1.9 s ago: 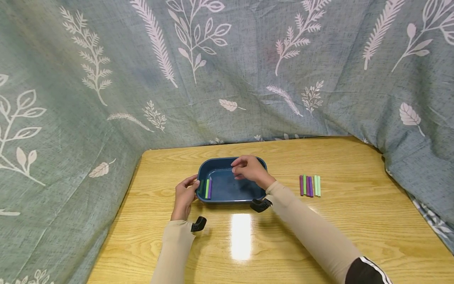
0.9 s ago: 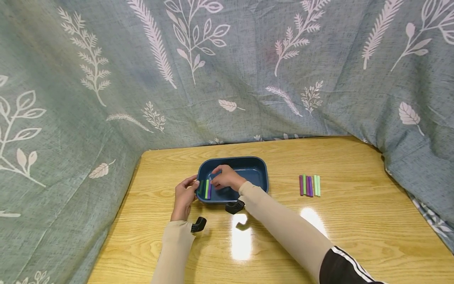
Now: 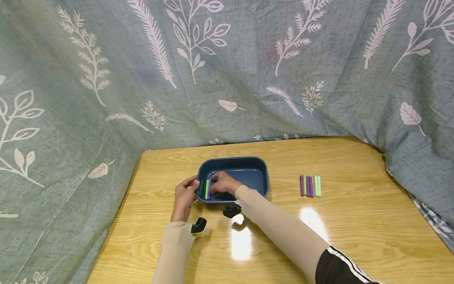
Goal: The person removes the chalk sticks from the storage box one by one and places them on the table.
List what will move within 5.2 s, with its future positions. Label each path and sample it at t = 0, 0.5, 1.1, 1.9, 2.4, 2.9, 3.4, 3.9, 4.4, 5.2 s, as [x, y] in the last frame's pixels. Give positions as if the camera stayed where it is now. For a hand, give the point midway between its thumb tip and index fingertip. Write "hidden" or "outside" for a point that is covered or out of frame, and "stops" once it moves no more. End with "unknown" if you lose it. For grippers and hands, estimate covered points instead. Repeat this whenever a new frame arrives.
purple chalk stick: [210, 189] [211, 190] [213, 187] [230, 178] [249, 171] [269, 169] [292, 171] [313, 176] [325, 182] [323, 185]
right hand: [203, 185] [204, 189] [205, 186] [223, 171] [243, 163] [264, 161] [287, 164] [310, 168] [321, 174] [321, 176]

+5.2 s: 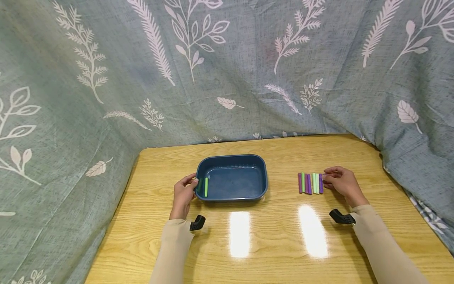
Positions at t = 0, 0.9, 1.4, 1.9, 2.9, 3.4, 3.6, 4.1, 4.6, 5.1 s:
right hand: [319, 174] [304, 164] [284, 161] [265, 159] [231, 163] [218, 169] [214, 171] [206, 176] [202, 180] [200, 183]

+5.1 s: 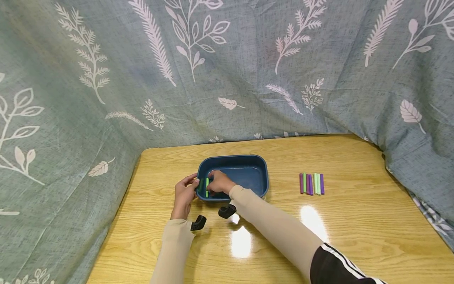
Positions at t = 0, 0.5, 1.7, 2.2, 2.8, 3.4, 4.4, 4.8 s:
green chalk stick: [207, 187] [208, 189] [226, 177] [243, 169] [265, 164] [296, 166] [322, 181] [327, 183]
right hand: [201, 184] [200, 187] [219, 174] [237, 164] [261, 160] [291, 161] [318, 176] [322, 176]

